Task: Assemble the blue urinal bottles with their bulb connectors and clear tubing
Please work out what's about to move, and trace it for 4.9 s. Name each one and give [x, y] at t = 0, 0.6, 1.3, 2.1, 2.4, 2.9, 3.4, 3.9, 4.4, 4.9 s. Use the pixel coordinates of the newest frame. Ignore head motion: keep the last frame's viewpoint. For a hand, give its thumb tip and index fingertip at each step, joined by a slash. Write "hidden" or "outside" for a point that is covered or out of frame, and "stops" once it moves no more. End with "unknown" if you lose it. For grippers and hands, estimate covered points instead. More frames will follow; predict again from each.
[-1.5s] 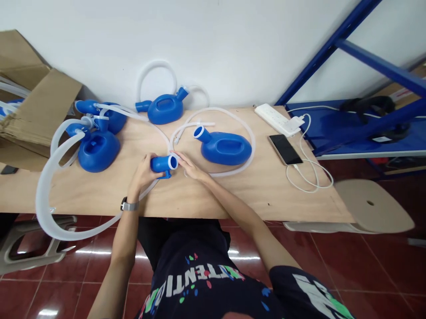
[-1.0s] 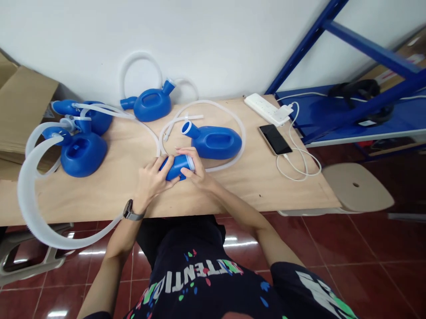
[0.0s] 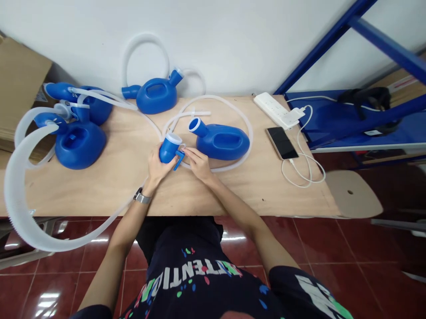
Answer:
blue bulb connector with handle: [170, 149] [169, 150] [130, 145] stops
blue urinal bottle: [222, 142] [222, 142] [216, 142] [218, 140] [220, 140] [214, 145] [216, 146] [211, 150] [214, 152] [212, 153]
clear corrugated tube with cap: [252, 136] [252, 136] [252, 136] [263, 138] [265, 134] [268, 147] [269, 145] [265, 140] [259, 139] [251, 140]
left hand: [176, 157]/[163, 143] [175, 157]/[161, 144] [137, 147]/[120, 140] [168, 114]/[168, 111] [161, 121]/[162, 117] [192, 139]/[186, 132] [189, 147]/[196, 128] [203, 138]/[204, 123] [217, 138]/[224, 111] [193, 147]/[195, 147]
right hand: [186, 154]/[178, 152] [180, 153]/[179, 154] [215, 136]/[216, 126] [213, 132]/[215, 123] [214, 133]/[215, 124] [209, 139]/[209, 130] [208, 143]/[207, 132] [207, 145]/[207, 135] [206, 150]/[205, 139] [207, 149]/[208, 139]

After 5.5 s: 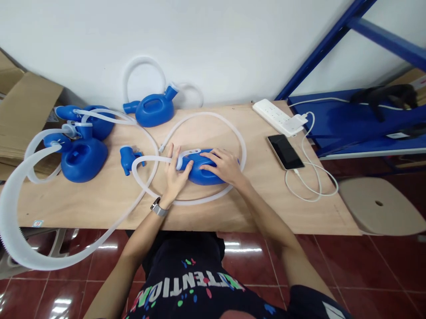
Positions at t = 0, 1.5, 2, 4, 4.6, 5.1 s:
blue bulb connector with handle: [128, 159] [128, 159] [128, 159] [132, 164] [146, 168] [137, 187]
blue urinal bottle: [205, 167] [197, 185] [195, 183] [183, 180] stops
clear corrugated tube with cap: [244, 154] [240, 156] [239, 155] [236, 192] [262, 231] [259, 243]
left hand: [191, 161]/[180, 144] [186, 155]/[183, 156] [188, 156]/[183, 156] [124, 166]/[123, 164] [142, 180]/[127, 169] [138, 206]/[117, 188]
right hand: [198, 166]/[199, 155] [189, 160]/[200, 159] [189, 162]/[199, 159] [173, 135]/[172, 132] [183, 156]/[191, 146] [184, 189]/[188, 177]

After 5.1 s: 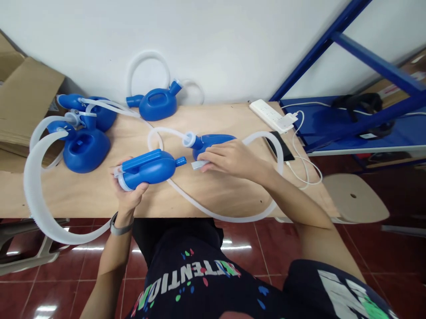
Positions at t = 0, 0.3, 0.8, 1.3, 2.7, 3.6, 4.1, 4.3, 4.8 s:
blue bulb connector with handle: [150, 169] [157, 179] [179, 184] [187, 184] [164, 169] [175, 176] [180, 176] [176, 173] [164, 164]
clear corrugated tube with cap: [266, 213] [262, 217] [259, 224] [258, 236] [255, 258] [241, 234] [247, 230] [246, 225] [267, 218]
left hand: [151, 187]/[130, 170] [161, 200]/[135, 182] [166, 191]/[166, 184] [174, 191]/[164, 182] [166, 179]/[143, 170] [164, 189]/[169, 191] [169, 190]/[172, 188] [167, 184]/[169, 179] [167, 178]/[147, 166]
right hand: [197, 170]/[198, 162] [199, 168]/[196, 162] [201, 154]/[204, 164] [200, 158]/[203, 168] [189, 159]/[188, 163] [192, 168]/[194, 169] [193, 164]/[196, 163] [192, 158]/[193, 164] [197, 158]/[195, 172]

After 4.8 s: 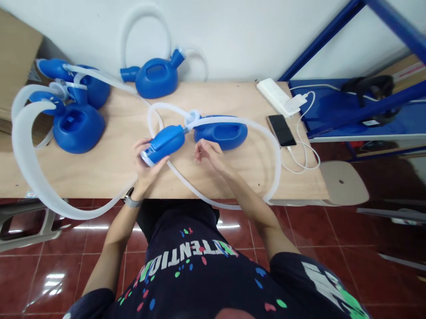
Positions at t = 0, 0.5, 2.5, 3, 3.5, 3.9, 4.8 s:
blue bulb connector with handle: [165, 144] [128, 116] [83, 108] [65, 131] [73, 129] [81, 103] [81, 103]
blue urinal bottle: [221, 133] [221, 133] [144, 128] [107, 145] [105, 144] [105, 133] [112, 127]
clear corrugated tube with cap: [266, 198] [244, 147] [390, 178] [208, 89] [181, 72] [208, 118] [208, 118]
blue urinal bottle: [157, 78] [157, 78] [157, 78] [157, 78] [154, 87] [193, 137] [200, 158]
clear corrugated tube with cap: [145, 11] [145, 11] [145, 11] [145, 11] [145, 11] [130, 20] [196, 76]
left hand: [168, 160]/[147, 146] [187, 159]/[176, 132] [122, 134]/[116, 135] [97, 143]/[88, 144] [107, 143]/[93, 139] [126, 136]/[112, 122] [181, 144]/[182, 138]
right hand: [201, 137]/[197, 153] [248, 143]/[256, 126] [275, 254]/[238, 245] [167, 101]/[171, 82] [150, 82]/[151, 72] [203, 129]/[187, 129] [208, 151]/[200, 134]

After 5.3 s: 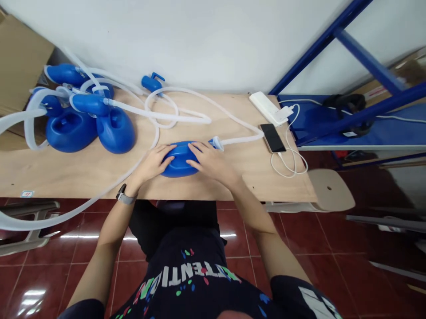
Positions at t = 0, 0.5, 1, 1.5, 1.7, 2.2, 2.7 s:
blue urinal bottle: [181, 159] [176, 160] [169, 159] [165, 164] stops
clear corrugated tube with cap: [190, 91] [193, 93] [196, 92] [198, 87] [196, 86] [198, 85] [202, 86]
left hand: [174, 158]/[178, 148] [190, 158]/[185, 146] [184, 162]/[171, 149] [183, 164]/[171, 152] stops
right hand: [188, 161]/[182, 146] [190, 142]/[183, 142] [245, 119]/[240, 118] [192, 155]/[203, 159] [194, 153]/[206, 157] [194, 154]/[203, 159] [195, 146]/[205, 154]

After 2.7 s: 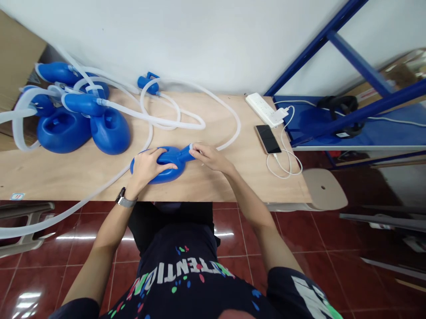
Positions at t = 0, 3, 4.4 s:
blue urinal bottle: [160, 165] [155, 157] [159, 157]
blue bulb connector with handle: [148, 84] hidden [185, 113]
clear corrugated tube with cap: [196, 86] hidden [188, 200]
left hand: [178, 167]/[166, 152] [170, 151]/[161, 141] [211, 128]/[206, 141]

